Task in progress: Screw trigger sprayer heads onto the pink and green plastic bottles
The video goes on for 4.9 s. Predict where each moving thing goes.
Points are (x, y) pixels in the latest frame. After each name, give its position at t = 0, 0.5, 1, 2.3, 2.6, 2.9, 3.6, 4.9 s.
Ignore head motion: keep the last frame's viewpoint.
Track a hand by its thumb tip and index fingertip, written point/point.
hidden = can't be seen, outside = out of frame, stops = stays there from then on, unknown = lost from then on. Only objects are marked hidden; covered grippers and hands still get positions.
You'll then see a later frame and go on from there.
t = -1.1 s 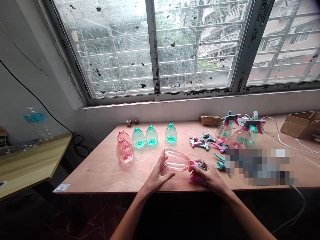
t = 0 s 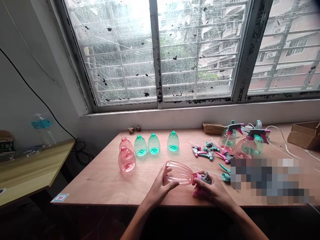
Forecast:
pink plastic bottle: (179, 173) (178, 174) (178, 175) (183, 174) (184, 172) (185, 170) (188, 180) (212, 189)
pink and gray trigger sprayer head: (203, 181) (202, 183) (203, 186) (210, 181) (212, 182) (213, 182) (226, 204) (246, 181)
right hand: (196, 178)/(195, 177) (195, 180)/(194, 180) (195, 179)/(195, 180) (199, 175)/(199, 180) (199, 175)/(198, 179) (201, 174)/(199, 183) (200, 198)/(204, 189) (218, 190)/(213, 175)

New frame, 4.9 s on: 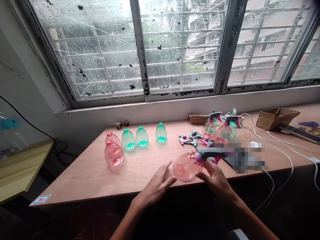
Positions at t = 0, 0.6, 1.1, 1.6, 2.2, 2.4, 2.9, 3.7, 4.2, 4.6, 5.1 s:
pink plastic bottle: (186, 168) (253, 134) (244, 135) (239, 137) stops
pink and gray trigger sprayer head: (209, 155) (260, 121) (249, 120) (248, 123) stops
green plastic bottle: (142, 137) (142, 137) (142, 137) (142, 137) (146, 140) (150, 148) (150, 159) (152, 156) (153, 154) (156, 156) (149, 156)
teal and gray trigger sprayer head: (206, 158) (206, 158) (206, 158) (206, 158) (200, 173) (198, 179) (189, 161) (193, 161) (192, 165) stops
left hand: (174, 176)/(173, 161) (162, 166)/(165, 160) (164, 167)/(166, 163) (149, 155)/(146, 149) (156, 134)/(150, 124) (158, 146)/(148, 131) (157, 169)/(144, 151) (153, 165)/(145, 149) (154, 164)/(143, 148) (149, 158)/(148, 151) (138, 158)/(141, 152)
right hand: (196, 170)/(194, 158) (242, 129)/(254, 128) (240, 127)/(249, 129) (238, 139)/(254, 138) (198, 185)/(194, 169) (200, 185)/(192, 176) (188, 154)/(188, 154) (194, 154)/(195, 159) (191, 154)/(194, 162) (193, 153)/(193, 162) (191, 156)/(194, 164)

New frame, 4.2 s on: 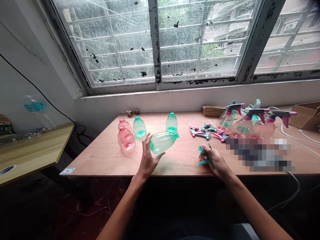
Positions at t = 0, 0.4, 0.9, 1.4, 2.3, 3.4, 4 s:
green plastic bottle: (163, 142) (166, 143) (159, 143) (173, 149) (177, 151) stops
left hand: (164, 151)/(154, 134) (159, 145)/(158, 138) (148, 143)/(151, 139) (166, 148)/(163, 140) (178, 161)/(167, 139) (180, 165)/(166, 137) (178, 157)/(170, 141)
right hand: (204, 145)/(206, 153) (205, 145)/(204, 153) (203, 147)/(205, 155) (198, 148)/(195, 153) (194, 156)/(195, 152) stops

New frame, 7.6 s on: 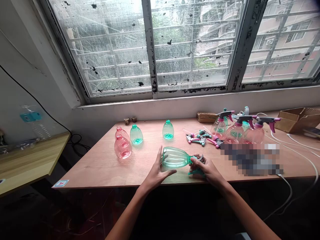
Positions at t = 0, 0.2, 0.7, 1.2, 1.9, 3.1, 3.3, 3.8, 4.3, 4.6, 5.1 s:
left hand: (176, 169)/(163, 145) (175, 166)/(169, 148) (175, 167)/(169, 150) (174, 165)/(171, 151) (174, 167)/(168, 148) (171, 162)/(169, 149) (172, 167)/(165, 147) (174, 168)/(166, 148) (174, 168)/(168, 149) (172, 164)/(168, 149) (174, 165)/(167, 149)

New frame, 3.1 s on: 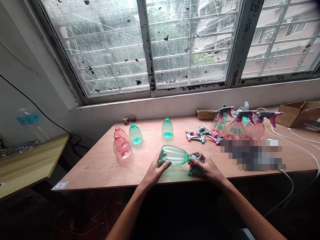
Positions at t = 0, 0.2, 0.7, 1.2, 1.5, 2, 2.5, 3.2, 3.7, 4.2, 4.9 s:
left hand: (170, 160)/(168, 148) (172, 165)/(164, 146) (173, 166)/(165, 146) (174, 166)/(167, 147) (172, 163)/(167, 147) (173, 163)/(166, 147) (175, 167)/(166, 146) stops

